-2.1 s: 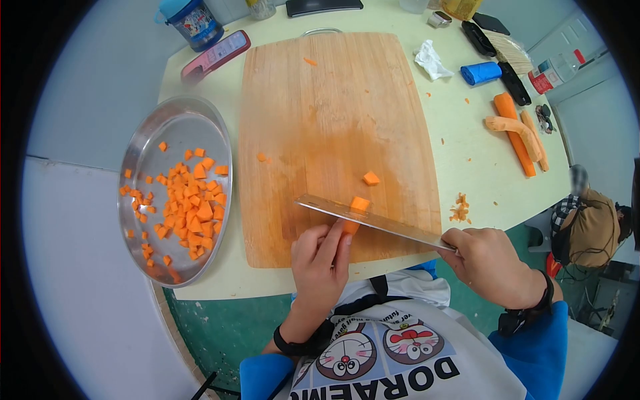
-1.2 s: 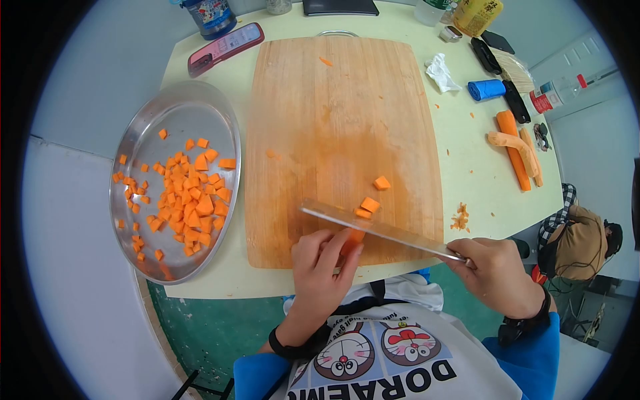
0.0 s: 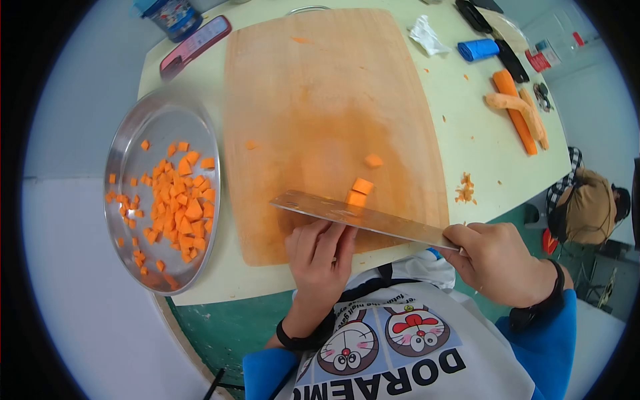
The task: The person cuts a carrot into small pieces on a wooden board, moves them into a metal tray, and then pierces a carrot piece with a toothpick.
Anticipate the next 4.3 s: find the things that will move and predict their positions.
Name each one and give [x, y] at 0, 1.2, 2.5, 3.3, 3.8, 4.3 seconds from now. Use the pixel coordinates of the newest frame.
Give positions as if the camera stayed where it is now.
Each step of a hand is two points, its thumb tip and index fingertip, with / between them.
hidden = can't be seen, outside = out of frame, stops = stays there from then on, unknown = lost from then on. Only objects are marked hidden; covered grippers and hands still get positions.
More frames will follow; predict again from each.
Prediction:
steel cleaver with black handle: [368, 220] [362, 221] [361, 233] [357, 229] [355, 227] [362, 237]
short carrot stick: [349, 228] [343, 235] [329, 252] stops
left hand: [352, 232]/[344, 222] [348, 231]/[340, 223] [342, 239]/[332, 230] [340, 236]/[335, 239] [331, 243]/[324, 238] [335, 243]/[327, 241]
right hand: [442, 256]/[455, 247] [439, 252]/[453, 246] [435, 268]/[447, 259] [435, 261]/[442, 254] [429, 272]/[446, 266] [420, 277]/[435, 273]

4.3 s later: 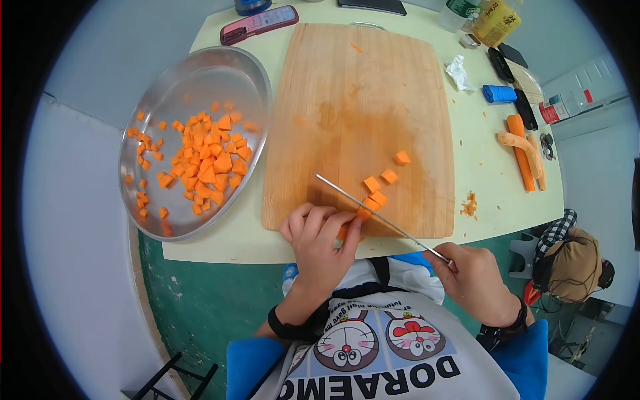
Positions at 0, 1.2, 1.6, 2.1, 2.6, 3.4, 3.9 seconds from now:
steel cleaver with black handle: [382, 219] [430, 169] [469, 153] [479, 164] [455, 172] [423, 163] [427, 169]
short carrot stick: [347, 228] [352, 216] hidden hidden hidden hidden hidden
handful of carrot cubes: [378, 190] [378, 190] [384, 179] [390, 155] hidden hidden hidden
left hand: [355, 222]/[349, 217] [359, 219]/[351, 207] [398, 223]/[398, 168] [406, 182]/[407, 158] [359, 193]/[348, 195] [332, 187]/[319, 187] [335, 204]/[319, 208]
right hand: [429, 262]/[441, 262] [463, 231]/[472, 238] [486, 210]/[490, 217] [489, 217]/[491, 226] [477, 218]/[480, 227] [456, 210]/[465, 221] [457, 216]/[465, 223]

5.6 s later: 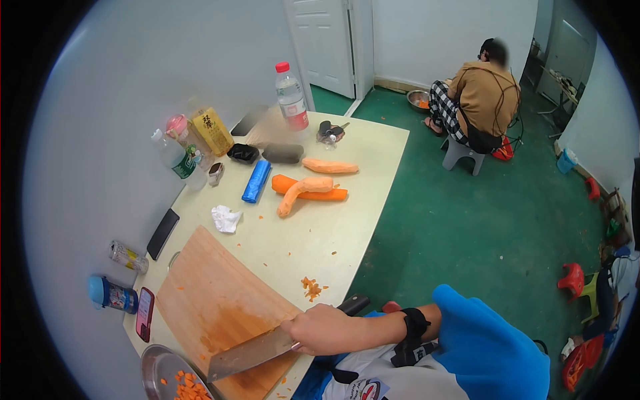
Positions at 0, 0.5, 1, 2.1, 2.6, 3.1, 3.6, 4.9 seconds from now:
curved pale peeled carrot: [297, 189] [297, 189] [297, 189] [297, 189] [295, 188] [307, 166] [308, 172] [308, 172]
large thick orange carrot: [309, 192] [309, 192] [309, 192] [309, 192] [309, 192] [309, 192] [306, 190] [240, 379]

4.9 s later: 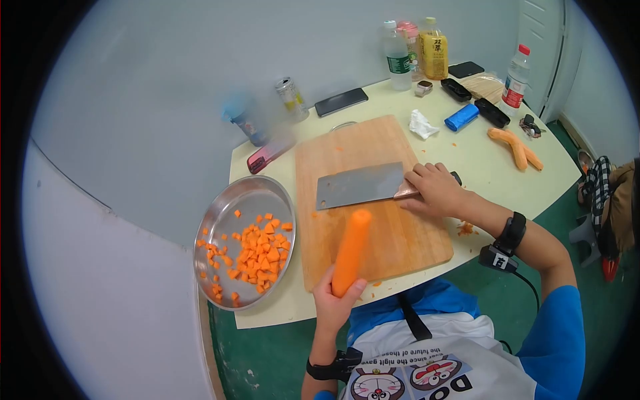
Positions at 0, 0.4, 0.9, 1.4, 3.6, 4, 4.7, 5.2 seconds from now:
steel cleaver with black handle: [372, 184] [371, 182] [405, 185] [396, 211] [383, 227] [378, 228] [380, 229] [369, 223]
large thick orange carrot: [351, 253] [330, 251] [354, 239] [363, 238] stops
left hand: [361, 277]/[351, 264] [339, 270]/[341, 261] [352, 260]/[332, 244] [361, 254]/[345, 240] stops
right hand: [405, 205]/[414, 183] [396, 198]/[417, 187] [451, 219]/[453, 211] [448, 248]/[451, 239] [430, 256]/[435, 249] [430, 259]/[436, 253] [426, 256]/[438, 257] [414, 246]/[426, 247]

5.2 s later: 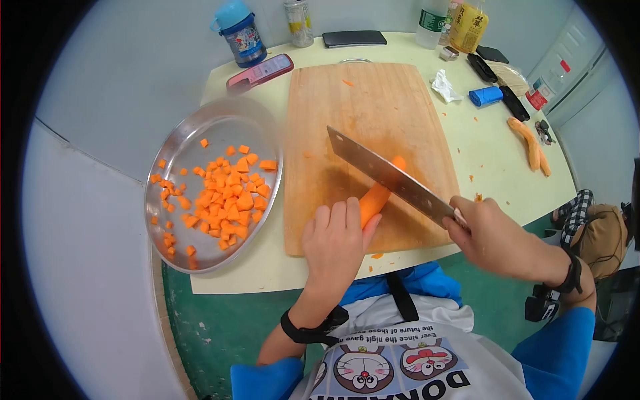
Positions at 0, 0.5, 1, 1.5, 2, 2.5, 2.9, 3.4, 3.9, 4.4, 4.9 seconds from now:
large thick orange carrot: [374, 200] [375, 199] [374, 201] [373, 201] [372, 206] [374, 219] stops
left hand: [371, 217]/[353, 201] [371, 217]/[353, 201] [373, 217]/[354, 201] [372, 215]/[354, 199] [371, 220]/[352, 204] [415, 109]/[400, 97] [419, 130]/[390, 129] [413, 126]/[386, 118] [405, 127]/[381, 116] [397, 133]/[373, 122] [384, 235]/[362, 190]
right hand: [450, 222]/[462, 227] [449, 222]/[459, 227] [444, 221]/[451, 221] [441, 217]/[448, 216] [441, 219]/[450, 217] [444, 217]/[450, 215] [444, 218]/[449, 216] [447, 221]/[454, 222] [444, 219]/[450, 220] [433, 220]/[444, 218] [441, 210]/[449, 215]

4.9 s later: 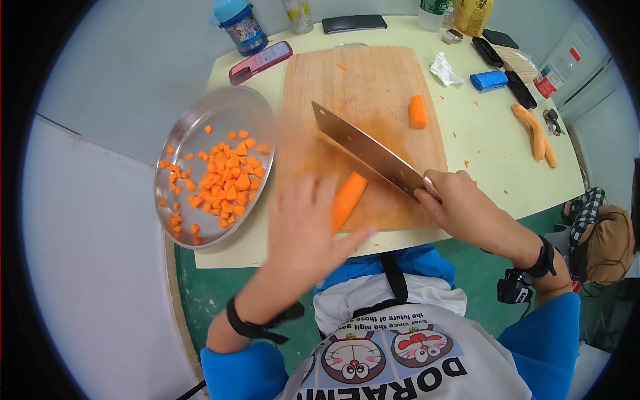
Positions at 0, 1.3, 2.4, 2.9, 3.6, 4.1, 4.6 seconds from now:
steel cleaver with black handle: [375, 156] [512, 169] [445, 178] [441, 184] [451, 178] [449, 180] [446, 180]
short carrot end piece: [417, 112] [421, 130] [354, 192] [340, 188] [348, 187] stops
left hand: [360, 216]/[338, 173] [410, 142]/[403, 115] [356, 203]/[345, 182] [349, 195]/[337, 169] [362, 202]/[347, 181] [361, 199]/[345, 188] [348, 198]/[320, 174]
right hand: [422, 194]/[433, 200] [520, 228]/[518, 240] [479, 237]/[484, 241] [479, 240]/[484, 243] [485, 229]/[492, 234] [483, 229]/[490, 233] [488, 236]/[491, 235]

